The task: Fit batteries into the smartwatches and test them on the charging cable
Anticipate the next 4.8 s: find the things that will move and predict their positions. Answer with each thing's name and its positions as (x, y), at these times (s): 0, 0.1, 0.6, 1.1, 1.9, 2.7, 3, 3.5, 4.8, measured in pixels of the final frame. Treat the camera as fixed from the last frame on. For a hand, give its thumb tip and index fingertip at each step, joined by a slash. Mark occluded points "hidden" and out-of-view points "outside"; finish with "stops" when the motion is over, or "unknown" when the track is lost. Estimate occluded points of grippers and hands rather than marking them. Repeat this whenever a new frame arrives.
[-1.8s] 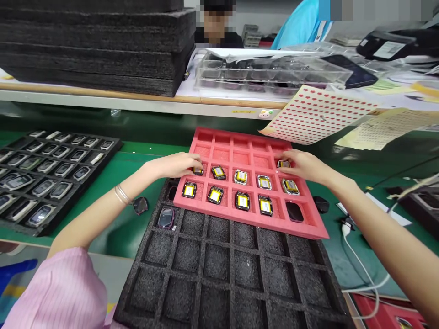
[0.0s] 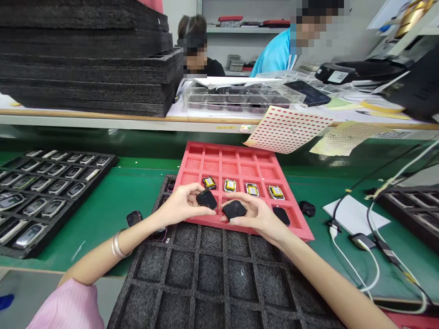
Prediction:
dark smartwatch body: (206, 199) (208, 199) (204, 203) (210, 213) (202, 201) (207, 211) (209, 213) (185, 236) (189, 235)
dark smartwatch body: (234, 210) (235, 210) (234, 206) (238, 203) (229, 203) (229, 210) (230, 212) (214, 240) (210, 239)
left hand: (214, 212)/(212, 197) (214, 208)/(213, 201) (209, 207)/(211, 197) (214, 208)/(212, 206) (216, 204)/(211, 196) (212, 217)/(215, 212) (218, 218)/(219, 211) (191, 246)/(189, 231) (206, 181)/(216, 187)
right hand: (233, 221)/(227, 197) (232, 222)/(225, 198) (235, 206)/(227, 193) (235, 204)/(231, 201) (233, 201)/(225, 185) (233, 209)/(220, 197) (234, 210)/(220, 196) (212, 253)/(207, 230) (240, 188)/(225, 189)

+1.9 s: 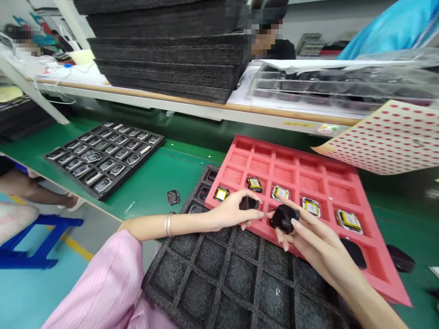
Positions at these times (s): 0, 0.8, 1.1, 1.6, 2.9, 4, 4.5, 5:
dark smartwatch body: (248, 205) (252, 218) (254, 220) (218, 234) (222, 234) stops
dark smartwatch body: (285, 218) (284, 227) (284, 230) (252, 250) (244, 246) stops
dark smartwatch body: (254, 184) (254, 184) (254, 184) (254, 184) (258, 190) (261, 204) (253, 206) (252, 207)
silver-edged smartwatch body: (281, 193) (281, 193) (281, 193) (281, 193) (283, 199) (309, 217) (303, 245) (298, 240)
left hand: (267, 214)/(261, 203) (257, 226)/(261, 222) (265, 230)/(268, 223) (224, 245)/(224, 230) (253, 184)/(263, 194) (272, 185)/(257, 206) (267, 188)/(260, 207) (265, 216)/(264, 208)
right hand: (292, 218)/(281, 195) (291, 228)/(274, 208) (292, 229)/(273, 206) (248, 263)/(245, 237) (297, 204)/(275, 199) (322, 221)/(307, 199) (283, 249)/(290, 228) (313, 236)/(288, 216)

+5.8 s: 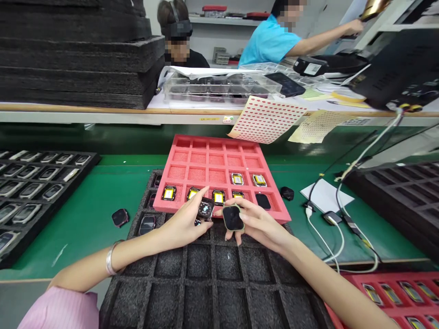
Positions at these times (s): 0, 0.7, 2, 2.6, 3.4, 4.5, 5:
dark smartwatch body: (205, 209) (224, 234) (221, 228) stops
silver-edged smartwatch body: (233, 218) (249, 236) (246, 230) stops
purple-edged smartwatch body: (237, 179) (237, 179) (247, 179) (224, 194) (219, 210) (209, 228) (146, 246)
olive-edged smartwatch body: (259, 180) (259, 180) (264, 182) (273, 201) (260, 226) (260, 245) (273, 234)
left hand: (210, 222)/(210, 186) (230, 247)/(224, 227) (250, 181)/(248, 183) (237, 200)/(231, 190) (225, 216)/(228, 198) (215, 243)/(223, 221) (150, 255)/(152, 238)
right hand: (240, 214)/(226, 203) (253, 247)/(248, 224) (273, 185)/(257, 183) (274, 197)/(269, 190) (267, 241)/(267, 226) (265, 247)/(260, 226) (281, 241)/(271, 231)

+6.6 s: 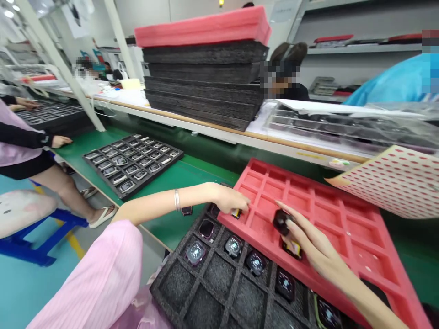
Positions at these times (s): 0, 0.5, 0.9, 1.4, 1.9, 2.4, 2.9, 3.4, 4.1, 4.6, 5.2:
dark smartwatch body: (237, 211) (252, 207) (249, 232) (237, 232) (232, 253) (218, 277) (215, 280) stops
dark smartwatch body: (282, 221) (280, 246) (285, 258) (274, 272) (245, 298) (249, 312) stops
dark smartwatch body: (292, 246) (292, 246) (292, 246) (292, 246) (292, 246) (292, 246) (294, 253) (295, 256) (282, 257) (293, 290) outside
dark smartwatch body: (324, 272) (324, 272) (324, 272) (324, 272) (324, 272) (324, 272) (322, 272) (337, 266) (356, 298) (356, 328) outside
left hand: (231, 210)/(238, 218) (258, 209)/(264, 211) (264, 231)/(257, 243) (254, 250)/(250, 233) (237, 267)/(245, 234) (225, 306)/(225, 267) (281, 258)/(292, 265) (297, 258)/(308, 266) (301, 278)/(305, 257) (296, 307)/(305, 263) outside/(293, 328)
right hand: (286, 223)/(276, 204) (286, 243)/(272, 227) (296, 255)/(274, 231) (281, 286)/(264, 246) (252, 320)/(241, 273) (286, 293)/(270, 274) (341, 286)/(316, 270) (357, 276)/(334, 265) (387, 317)/(351, 267) outside/(344, 295) outside

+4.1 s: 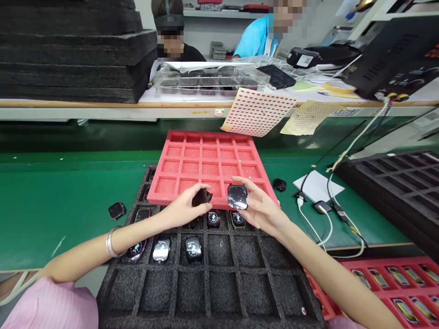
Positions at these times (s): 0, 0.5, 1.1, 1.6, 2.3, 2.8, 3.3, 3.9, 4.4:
red foam tray, partly filled at first: (211, 167) (211, 167) (211, 167) (211, 167) (211, 167) (211, 167) (205, 176) (282, 255) outside
dark smartwatch body: (202, 197) (209, 216) (219, 247) (220, 252) stops
dark smartwatch body: (237, 196) (238, 214) (243, 244) (246, 252) stops
black-screen smartwatch body: (254, 190) (254, 190) (254, 190) (254, 192) (265, 191) (275, 238) (275, 257) (271, 234) (268, 216)
left hand: (212, 204)/(213, 189) (212, 226)/(212, 193) (223, 263)/(219, 237) (231, 272)/(222, 235) (199, 205)/(196, 188) (188, 208)/(187, 197) (190, 210)/(187, 202) (212, 319)/(224, 308) (207, 308)/(238, 316)
right hand: (245, 198)/(233, 179) (248, 217)/(231, 199) (247, 260)/(234, 230) (271, 200)/(253, 198) (265, 199)/(259, 185) (274, 243)/(282, 232) (278, 262)/(286, 265) (431, 302)/(418, 263) unknown

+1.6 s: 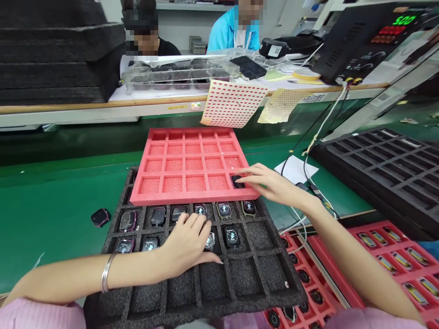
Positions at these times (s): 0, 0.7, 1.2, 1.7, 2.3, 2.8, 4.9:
red foam tray, partly filled at first: (194, 164) (194, 164) (194, 164) (188, 170) (262, 236) outside (309, 322)
black-screen smartwatch body: (237, 181) (247, 178) (258, 221) (260, 239) (255, 218) (251, 202) (251, 202)
left hand: (219, 259)/(209, 225) (185, 200)/(181, 183) (175, 204)/(173, 193) (175, 206)/(173, 198) (201, 306)/(212, 293) (199, 297)/(228, 299) (179, 255)/(193, 242)
right hand: (252, 186)/(235, 186) (246, 185)/(240, 174) (256, 226)/(262, 215) (261, 243)/(269, 244) (382, 255)/(373, 224) unknown

